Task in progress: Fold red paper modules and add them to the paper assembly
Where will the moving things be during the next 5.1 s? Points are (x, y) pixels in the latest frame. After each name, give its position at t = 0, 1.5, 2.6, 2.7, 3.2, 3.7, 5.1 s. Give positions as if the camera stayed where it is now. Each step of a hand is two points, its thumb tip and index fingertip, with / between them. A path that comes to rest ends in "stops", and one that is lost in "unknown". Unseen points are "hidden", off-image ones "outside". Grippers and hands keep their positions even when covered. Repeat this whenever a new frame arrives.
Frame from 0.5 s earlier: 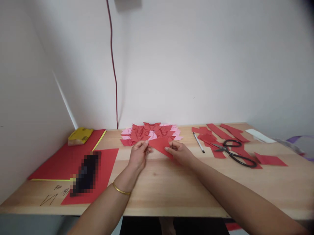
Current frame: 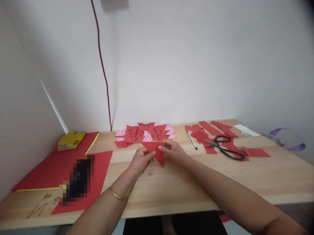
folded red paper triangle: (156, 149) (165, 153) (156, 162) (156, 161) (152, 150) (152, 144) (156, 150)
left hand: (158, 152)/(156, 153) (156, 154)/(151, 160) (148, 150)/(142, 155) (146, 148)/(140, 154) (153, 154)/(152, 152) (145, 144)/(141, 149) (152, 150)/(151, 154)
right hand: (159, 148)/(160, 148) (166, 140)/(169, 143) (163, 159)/(167, 165) (165, 157)/(168, 163) (160, 153)/(157, 161) (158, 152)/(163, 158) (160, 146)/(162, 146)

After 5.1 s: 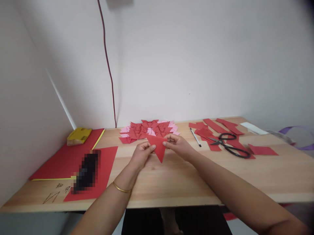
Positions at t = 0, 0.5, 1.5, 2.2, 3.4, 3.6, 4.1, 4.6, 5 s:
folded red paper triangle: (159, 146) (158, 149) (157, 152) (158, 153) (162, 149) (162, 148) (162, 146) (166, 149) (165, 151)
left hand: (156, 146)/(154, 150) (158, 148)/(159, 148) (157, 149)/(159, 152) (158, 151)/(158, 153) (159, 154)/(159, 158) (160, 151)/(160, 151) (158, 147)/(157, 148) (160, 151)/(158, 152) (159, 151)/(157, 154)
right hand: (164, 142)/(165, 142) (160, 149)/(161, 145) (164, 148)/(158, 150) (164, 149)/(158, 151) (160, 151)/(161, 150) (163, 146)/(164, 147) (165, 144)/(164, 145) (162, 149)/(163, 150) (166, 148)/(166, 150)

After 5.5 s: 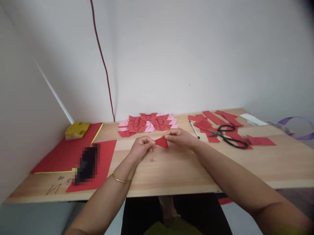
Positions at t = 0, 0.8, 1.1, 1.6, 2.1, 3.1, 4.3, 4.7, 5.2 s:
folded red paper triangle: (162, 142) (161, 146) (162, 149) (147, 139) (160, 147) (161, 145) (158, 135) stops
left hand: (157, 142)/(154, 145) (158, 142)/(158, 145) (161, 144)/(160, 146) (145, 134)/(144, 137) (160, 140)/(159, 144) (159, 141)/(159, 143) (157, 139)/(156, 142) (155, 137)/(153, 142) (154, 136)/(153, 139)
right hand: (165, 138)/(164, 141) (163, 143)/(164, 146) (164, 145)/(165, 148) (171, 137)/(172, 140) (162, 143)/(164, 145) (160, 140)/(160, 141) (164, 135)/(164, 133) stops

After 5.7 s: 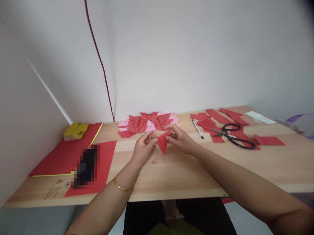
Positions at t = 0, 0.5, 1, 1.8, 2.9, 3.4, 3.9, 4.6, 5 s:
folded red paper triangle: (163, 142) (157, 138) (157, 142) (157, 140) (157, 140) (162, 144) (160, 146) (162, 141) (163, 145)
left hand: (157, 139)/(156, 133) (161, 142)/(159, 138) (156, 137)/(155, 139) (153, 135)/(156, 137) (154, 136)/(154, 138) (155, 138)/(157, 135) (156, 144)/(158, 146) (157, 140)/(157, 138) (160, 142)/(159, 145)
right hand: (166, 137)/(165, 130) (163, 140)/(165, 140) (163, 140)/(164, 143) (165, 139)/(164, 141) (165, 138)/(165, 137) (166, 142)/(167, 144) (164, 144)/(163, 147) (167, 138)/(170, 140) (166, 143)/(166, 146)

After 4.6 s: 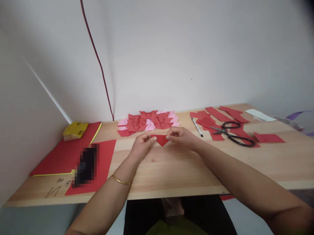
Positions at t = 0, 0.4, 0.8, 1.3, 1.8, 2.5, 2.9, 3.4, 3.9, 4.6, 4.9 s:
folded red paper triangle: (161, 140) (162, 144) (161, 142) (157, 140) (156, 135) (161, 140) (159, 141) (158, 143) (162, 144) (166, 140) (165, 138)
left hand: (156, 139)/(157, 137) (159, 141)/(158, 143) (156, 140)/(154, 142) (153, 136)/(151, 139) (157, 140)/(157, 140) (156, 138)/(155, 141) (156, 138)/(155, 141) (156, 139)/(155, 142) (158, 142)/(159, 145) (156, 139)/(157, 140) (158, 140)/(157, 143)
right hand: (166, 137)/(169, 139) (165, 142)/(165, 145) (174, 139)/(173, 141) (164, 137)/(166, 139) (164, 137)/(167, 139) (162, 142)/(161, 141) (161, 142)/(160, 138) (164, 138)/(167, 140) (163, 141)/(163, 139) (167, 133)/(170, 135) (166, 136)/(165, 136)

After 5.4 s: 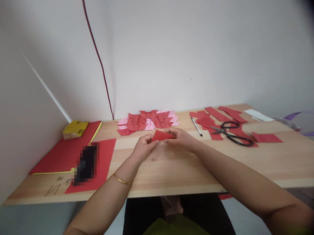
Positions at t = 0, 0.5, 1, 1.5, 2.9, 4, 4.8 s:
left hand: (160, 141)/(160, 141) (161, 143)/(160, 142) (158, 140)/(157, 140) (163, 144)/(159, 150) (158, 138)/(156, 137) (158, 139)/(159, 135) (158, 141)/(159, 140)
right hand: (165, 141)/(162, 137) (165, 141)/(165, 137) (167, 134)/(165, 131) (164, 134)/(166, 138) (160, 140)/(158, 142) (163, 138)/(163, 136) (163, 140)/(163, 138)

